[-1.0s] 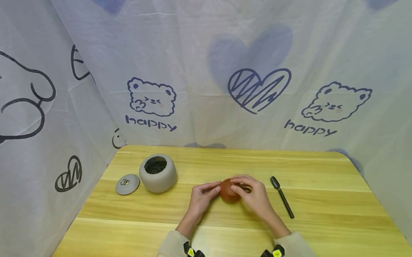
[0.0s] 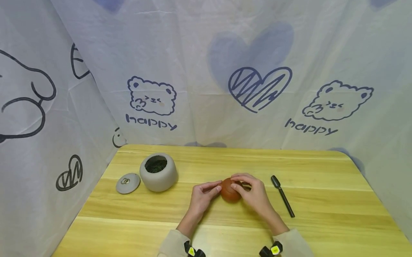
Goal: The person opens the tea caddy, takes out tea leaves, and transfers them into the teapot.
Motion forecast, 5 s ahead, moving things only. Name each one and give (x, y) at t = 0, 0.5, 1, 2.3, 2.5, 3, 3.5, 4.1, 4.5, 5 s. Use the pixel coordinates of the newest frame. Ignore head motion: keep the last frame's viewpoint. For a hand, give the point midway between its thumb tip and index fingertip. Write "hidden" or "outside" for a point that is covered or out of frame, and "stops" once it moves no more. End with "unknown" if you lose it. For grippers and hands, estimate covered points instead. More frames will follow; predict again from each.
left hand: (219, 181) (219, 181) (213, 178) (160, 160) (150, 160) (132, 165) (130, 174) (128, 178) stops
right hand: (228, 179) (228, 179) (229, 177) (205, 165) (199, 165) (186, 165) (174, 168) (168, 168) stops

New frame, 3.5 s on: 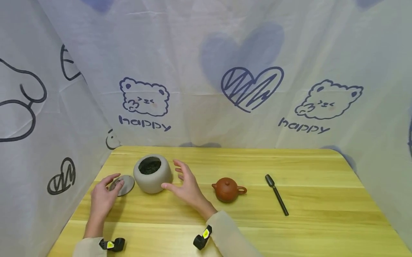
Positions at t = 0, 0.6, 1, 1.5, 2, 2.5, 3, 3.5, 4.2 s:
gray tea caddy lid with metal ring: (123, 185) (123, 185) (123, 185) (125, 186) (125, 187) (126, 188) (124, 185) (119, 182) (127, 171)
left hand: (124, 176) (123, 180) (123, 180) (125, 180) (124, 179) (125, 179) (123, 175) (118, 172) (125, 162)

